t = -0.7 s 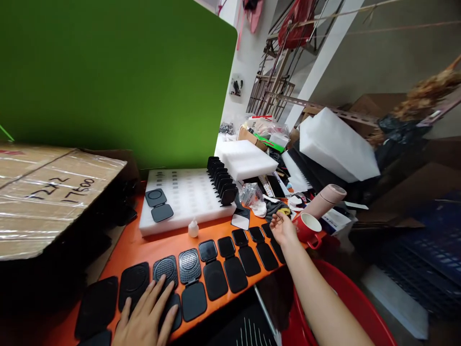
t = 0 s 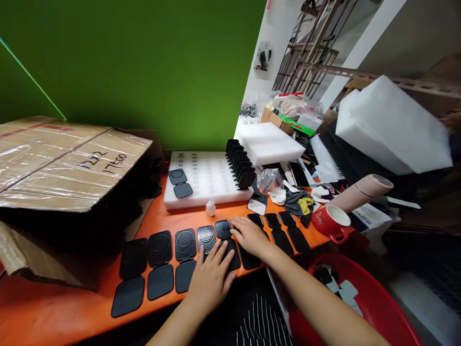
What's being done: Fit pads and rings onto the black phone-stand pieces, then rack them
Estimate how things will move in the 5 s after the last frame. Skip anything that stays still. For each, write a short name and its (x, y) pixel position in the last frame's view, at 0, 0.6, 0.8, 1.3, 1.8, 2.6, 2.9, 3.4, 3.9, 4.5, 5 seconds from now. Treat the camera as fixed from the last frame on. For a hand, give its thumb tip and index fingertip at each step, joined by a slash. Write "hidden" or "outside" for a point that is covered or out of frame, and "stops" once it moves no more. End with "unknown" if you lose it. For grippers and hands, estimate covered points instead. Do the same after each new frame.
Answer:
black hinged phone stand: (227, 241) (228, 244) (229, 240) (226, 243) (239, 238) stops
black hinged phone stand: (249, 254) (249, 254) (249, 254) (249, 254) (250, 249) (256, 228) stops
black hinged phone stand: (258, 225) (258, 225) (258, 225) (258, 225) (258, 225) (258, 225) (272, 232) (292, 220) (280, 227) (277, 223) (277, 223)
black hinged phone stand: (278, 233) (278, 233) (278, 233) (278, 233) (278, 233) (278, 233) (278, 233) (278, 233) (278, 233) (296, 230) (287, 230)
left hand: (230, 273)/(235, 252) (224, 271)/(228, 253) (222, 270)/(226, 250) (213, 267)/(220, 243) (232, 263)/(235, 242) (240, 256)/(240, 238) (250, 260)/(251, 239) (249, 260)/(251, 239) (248, 260)/(250, 239) (271, 252)/(268, 232) (272, 253)/(268, 232)
right hand: (231, 231)/(225, 224) (220, 239)/(220, 219) (220, 226)/(222, 224) (226, 277)/(218, 271) (262, 282)/(242, 258) (252, 244)/(250, 225) (270, 272)/(258, 245) (268, 208)/(262, 205) (261, 219)/(258, 213) (302, 261)/(280, 241) (279, 210)/(272, 206)

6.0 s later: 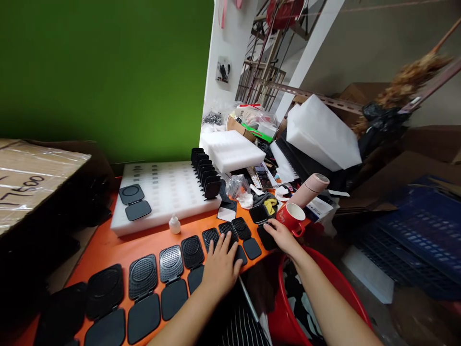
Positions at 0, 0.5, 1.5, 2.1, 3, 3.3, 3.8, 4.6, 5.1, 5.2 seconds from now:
small white glue bottle: (174, 225) (174, 225) (175, 227) (262, 211) (269, 208) (270, 209) (269, 208) (270, 213) (267, 216) (267, 216)
black hinged phone stand: (263, 226) (243, 249) (263, 221) stops
left hand: (240, 259)/(239, 242) (242, 256)/(240, 256) (232, 275)/(237, 255) (234, 277)/(237, 255) unknown
right hand: (262, 225)/(259, 226) (250, 241)/(244, 231) (190, 219)/(178, 224) (260, 205)/(261, 207) (265, 202)/(264, 205) (265, 204)/(263, 206) (265, 204)/(263, 206) (269, 206)/(265, 210) (264, 210)/(261, 215) (264, 210)/(261, 215)

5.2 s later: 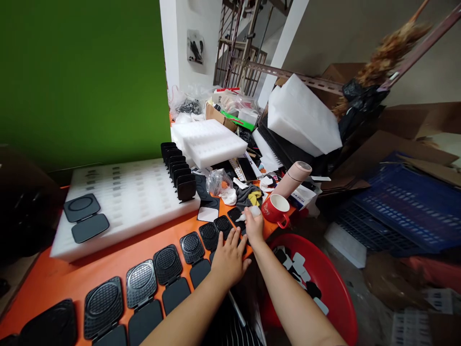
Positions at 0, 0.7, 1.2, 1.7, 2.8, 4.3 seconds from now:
small white glue bottle: (251, 212) (243, 210) (237, 209) (239, 218) (225, 214) (207, 219)
left hand: (252, 260)/(247, 236) (248, 267)/(240, 239) (240, 277)/(235, 249) (240, 276)/(235, 249) (241, 280)/(234, 251) (238, 277)/(238, 251)
right hand: (247, 207)/(245, 211) (241, 205)/(239, 209) (232, 205)/(234, 207) (236, 211)/(233, 217) (217, 211)/(220, 215) (201, 216)/(201, 220)

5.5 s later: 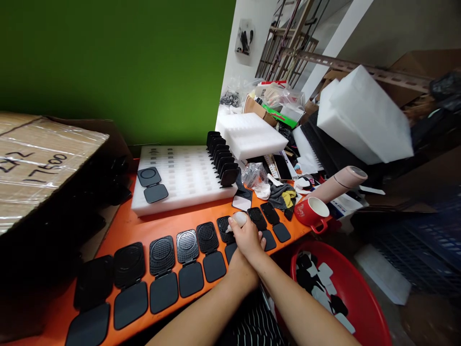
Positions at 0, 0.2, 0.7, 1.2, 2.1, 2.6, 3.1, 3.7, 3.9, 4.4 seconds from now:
small white glue bottle: (238, 220) (246, 214) (222, 215) (227, 219) (217, 231) (202, 222) (198, 233) (200, 229) (185, 231) (160, 243)
left hand: (267, 262)/(270, 242) (271, 267)/(270, 241) (213, 279)/(216, 256) (215, 278)/(216, 255) (216, 279)/(215, 255) (216, 279)/(215, 256) (217, 279)/(215, 256) (218, 282)/(216, 257) (199, 288)/(204, 267) (167, 300)/(170, 277)
right hand: (231, 217)/(233, 220) (241, 208)/(238, 213) (215, 212)/(217, 215) (218, 216)/(220, 218) (209, 231)/(211, 230) (193, 222)/(196, 223) (189, 231)/(192, 232) (190, 227)/(193, 231) (176, 229)/(178, 234) (147, 248)/(152, 247)

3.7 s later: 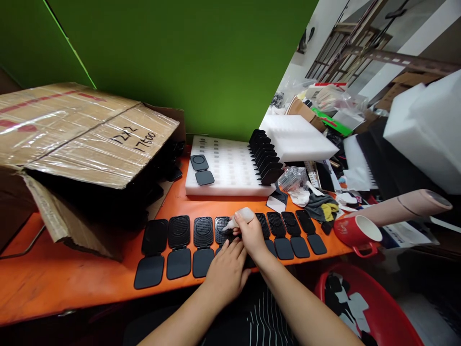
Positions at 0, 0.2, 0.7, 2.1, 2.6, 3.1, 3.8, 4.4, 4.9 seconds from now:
small white glue bottle: (241, 217) (230, 215) (208, 220) (207, 208) (196, 214) (182, 219) (179, 212) (167, 216) (159, 223)
left hand: (251, 269)/(251, 247) (236, 269)/(242, 252) (208, 269)/(211, 251) (213, 273)/(211, 251) (212, 274)/(210, 249) (212, 276)/(210, 251) (167, 269)/(174, 260) (152, 266)/(160, 258) (151, 267)/(159, 259)
right hand: (234, 213)/(233, 218) (223, 211)/(222, 217) (199, 221)/(200, 222) (200, 204)/(201, 208) (187, 212)/(190, 212) (171, 221)/(176, 222) (168, 211)/(174, 214) (157, 217)/(160, 218) (146, 225)/(153, 226)

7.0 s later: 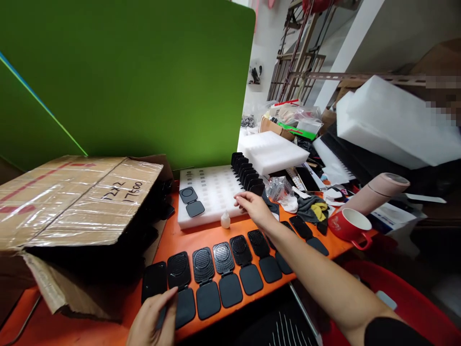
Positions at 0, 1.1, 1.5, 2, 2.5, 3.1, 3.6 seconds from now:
thin metal ring: hidden (200, 176) (202, 256) (200, 260) stops
right hand: (235, 198)/(233, 200) (202, 171)/(201, 173) (204, 244)/(203, 250) (201, 248)/(204, 252) (205, 253)/(206, 255) (204, 185)/(202, 186) (198, 180)/(198, 183)

